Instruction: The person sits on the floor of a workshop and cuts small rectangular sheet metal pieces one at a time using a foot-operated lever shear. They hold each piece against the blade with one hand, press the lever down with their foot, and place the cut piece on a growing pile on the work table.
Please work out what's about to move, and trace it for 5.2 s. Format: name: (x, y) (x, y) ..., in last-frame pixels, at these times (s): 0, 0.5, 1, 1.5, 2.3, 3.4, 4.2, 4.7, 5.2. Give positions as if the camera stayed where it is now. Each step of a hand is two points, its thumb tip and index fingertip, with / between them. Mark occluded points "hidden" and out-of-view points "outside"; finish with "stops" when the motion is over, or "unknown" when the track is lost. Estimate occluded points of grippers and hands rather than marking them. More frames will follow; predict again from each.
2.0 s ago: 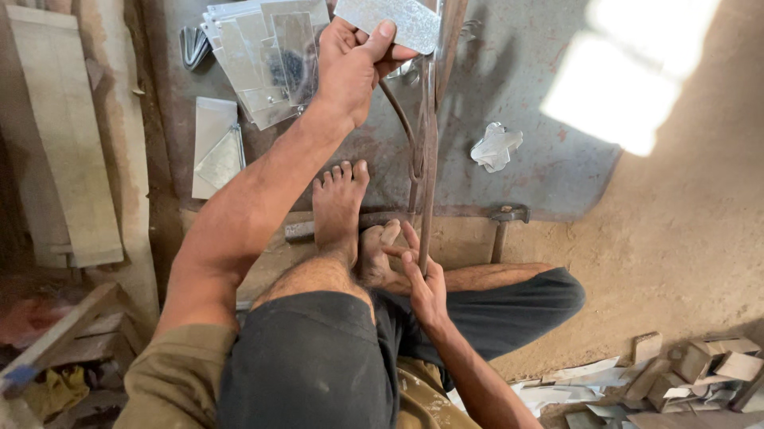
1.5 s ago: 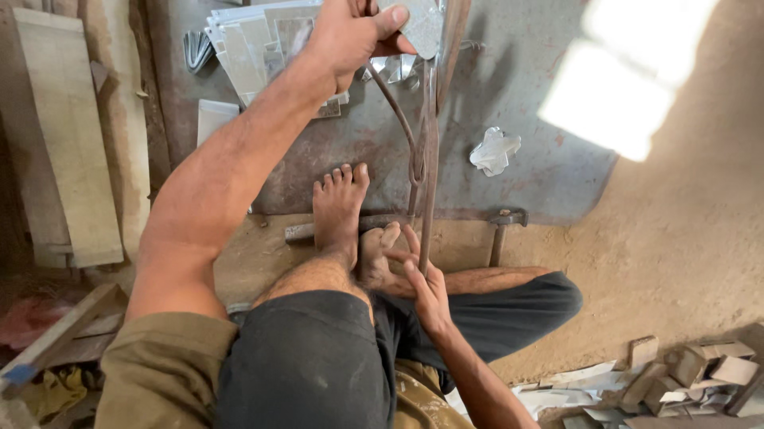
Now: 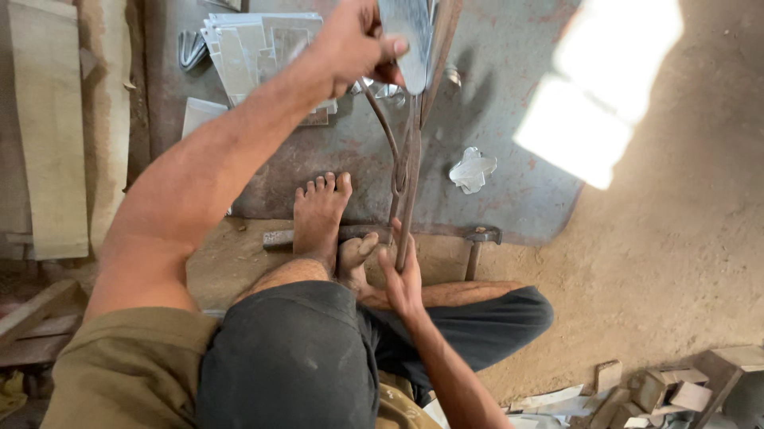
long rusty metal shears: (414, 125) (417, 131) (423, 108) (423, 108) (423, 108) (417, 122) stops
small shiny sheet metal piece: (407, 38) (406, 45) (398, 127) (410, 157) (384, 135) (402, 29) (411, 52) (418, 51) (411, 66)
left hand: (406, 39)/(390, 35) (406, 49)/(401, 46) (377, 140)/(392, 119) (374, 182)/(396, 117) (374, 170)/(384, 116) (389, 26)/outside (401, 54)/(403, 25) (401, 60)/(411, 26) (402, 78)/(409, 50)
right hand: (380, 247)/(400, 217) (384, 243)/(396, 218) (400, 213)/(429, 184) (399, 163)/(408, 167) (369, 195)/(426, 131) (378, 268)/(380, 263) (382, 258)/(390, 232) (380, 244)/(401, 216) (383, 251)/(404, 222)

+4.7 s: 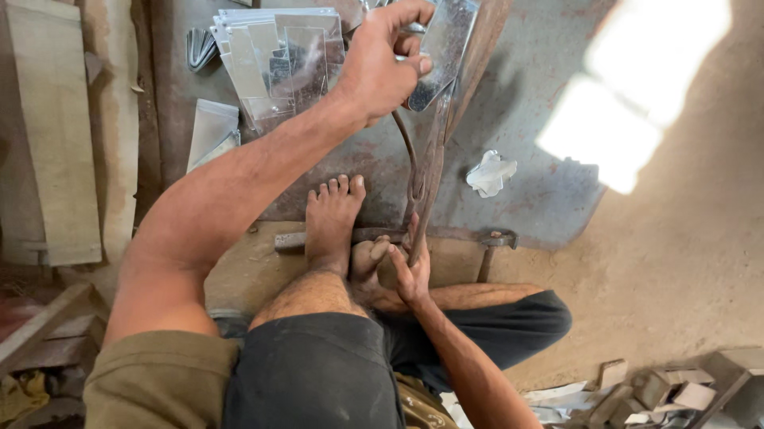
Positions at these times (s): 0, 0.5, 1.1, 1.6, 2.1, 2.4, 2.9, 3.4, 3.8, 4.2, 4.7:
long rusty metal shears: (438, 129) (439, 130) (436, 137) (436, 143) (438, 147) (444, 144) (441, 140) stops
small shiny sheet metal piece: (443, 54) (435, 71) (435, 76) (429, 95) (433, 88) (435, 83) (434, 81) (432, 62) (435, 66) (429, 57) (405, 56)
left hand: (424, 62)/(437, 28) (424, 84)/(434, 54) (428, 89)/(436, 53) (424, 108)/(425, 71) (448, 69)/(441, 73) (448, 82)/(443, 70) (447, 86)/(445, 71) (439, 84)/(434, 72) (436, 87)/(438, 75) (419, 50)/(401, 9) (394, 61)/(399, 71)
right hand: (393, 247)/(415, 218) (395, 255)/(418, 225) (398, 246)/(415, 218) (395, 252)/(394, 232) (397, 249)/(395, 232) (399, 267)/(388, 252) (397, 265)/(386, 249) (394, 259)/(382, 246) (396, 273)/(380, 264) (396, 261)/(384, 248) (390, 275)/(382, 260)

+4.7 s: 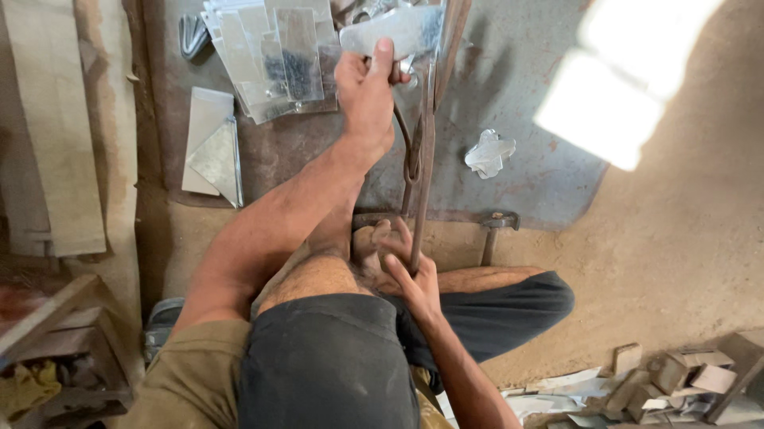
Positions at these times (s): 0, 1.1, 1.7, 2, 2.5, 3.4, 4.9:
long rusty metal shears: (429, 117) (430, 114) (427, 118) (428, 122) (427, 117) (427, 110) (428, 98)
small shiny sheet metal piece: (394, 33) (429, 27) (432, 31) (435, 33) (433, 20) (421, 32) (489, 147)
left hand: (383, 38)/(389, 50) (402, 9)/(394, 28) (397, 15)/(409, 22) (415, 2)/(405, 22) outside/(411, 21) (427, 27)/(414, 31) (307, 109)/(303, 27)
right hand: (390, 256)/(382, 243) (402, 253)/(387, 242) (391, 249)/(403, 219) (391, 242)/(412, 211) (394, 224)/(413, 197) (393, 227)/(437, 198) (515, 172)/(520, 162)

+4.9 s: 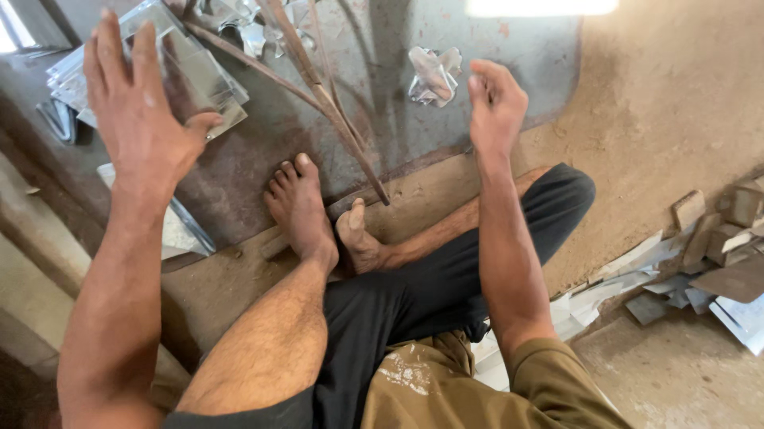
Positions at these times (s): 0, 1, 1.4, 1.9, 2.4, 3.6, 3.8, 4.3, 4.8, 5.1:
long rusty metal shears: (316, 86) (316, 86) (316, 86) (316, 86) (316, 86) (316, 86) (316, 86) (316, 86) (326, 49) (329, 58)
small shiny sheet metal piece: (185, 74) (304, 112) (355, 129) (330, 126) (333, 154) (320, 136) (308, 119) (289, 75) outside outside
left hand: (217, 125)/(150, 43) (309, 147)/(271, 59) (351, 186)/(324, 79) (342, 162)/(327, 79) (332, 173)/(331, 96) (310, 146)/(310, 75) (301, 123)/(277, 57) (286, 103)/(210, 31) outside outside
right hand: (469, 79)/(470, 64) (309, 177)/(312, 116) (341, 151)/(334, 104) (338, 135)/(329, 72) (325, 199)/(318, 134) (303, 209)/(303, 77) (292, 186)/(287, 43) (309, 144)/(310, 59) (365, 198)/(378, 154) (371, 226)/(362, 213)

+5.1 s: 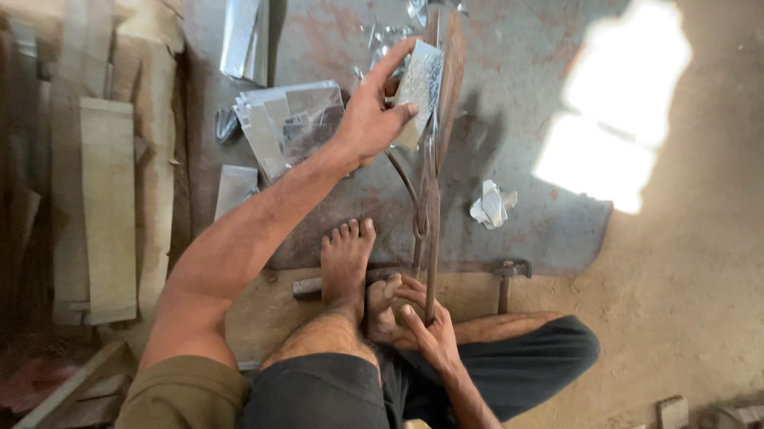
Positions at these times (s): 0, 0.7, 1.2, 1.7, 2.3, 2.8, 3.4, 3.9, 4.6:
long rusty metal shears: (433, 173) (431, 178) (430, 181) (428, 181) (432, 179) (430, 172) (433, 183) (431, 189) (427, 169)
small shiny sheet metal piece: (417, 93) (420, 103) (417, 106) (419, 106) (427, 96) (424, 87) (426, 116) (423, 127) (421, 113)
left hand: (414, 109)/(415, 37) (415, 116)/(413, 54) (414, 112)/(414, 65) (414, 112)/(412, 65) (415, 115)/(418, 47) (430, 128)/(410, 40) (451, 168)/(417, 72) (449, 170)/(422, 108) (448, 150)/(421, 95)
right hand: (403, 309)/(397, 294) (404, 306)/(398, 291) (404, 307)/(398, 289) (412, 301)/(414, 274) (403, 289)/(424, 257) (408, 281)/(423, 251) (410, 281)/(424, 250) (409, 290)/(421, 259) (412, 266)/(407, 259)

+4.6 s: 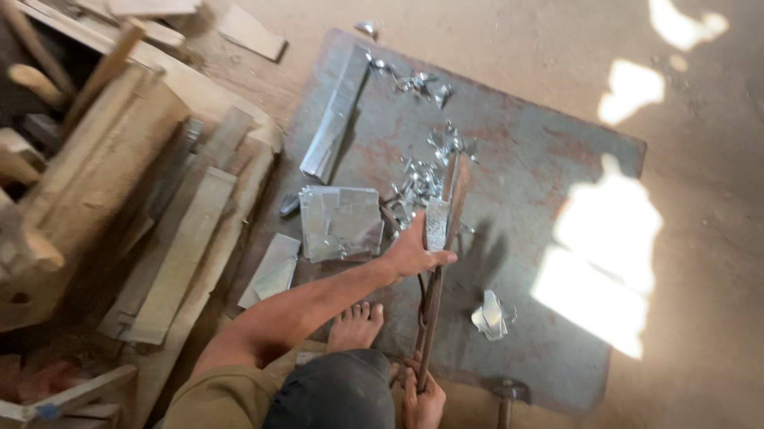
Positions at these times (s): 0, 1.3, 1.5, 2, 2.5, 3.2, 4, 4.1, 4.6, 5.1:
long rusty metal shears: (437, 274) (440, 270) (440, 270) (439, 272) (438, 271) (437, 280) (441, 292) (440, 291) (440, 294) (443, 282)
left hand: (454, 256)/(439, 214) (458, 253)/(434, 214) (458, 252)/(435, 216) (457, 254)/(434, 218) (455, 256)/(435, 218) (455, 263)/(434, 225) (449, 275)/(424, 237) (451, 274)/(426, 234) (439, 276)/(425, 227) (420, 274)/(426, 223)
right hand: (412, 367)/(408, 360) (410, 355)/(409, 347) (410, 355)/(410, 348) (411, 359)/(411, 351) (410, 361)/(411, 353) (409, 385)/(400, 376) (401, 391)/(394, 378) (403, 390)/(394, 377) (401, 393)/(391, 380) (404, 399)/(390, 393)

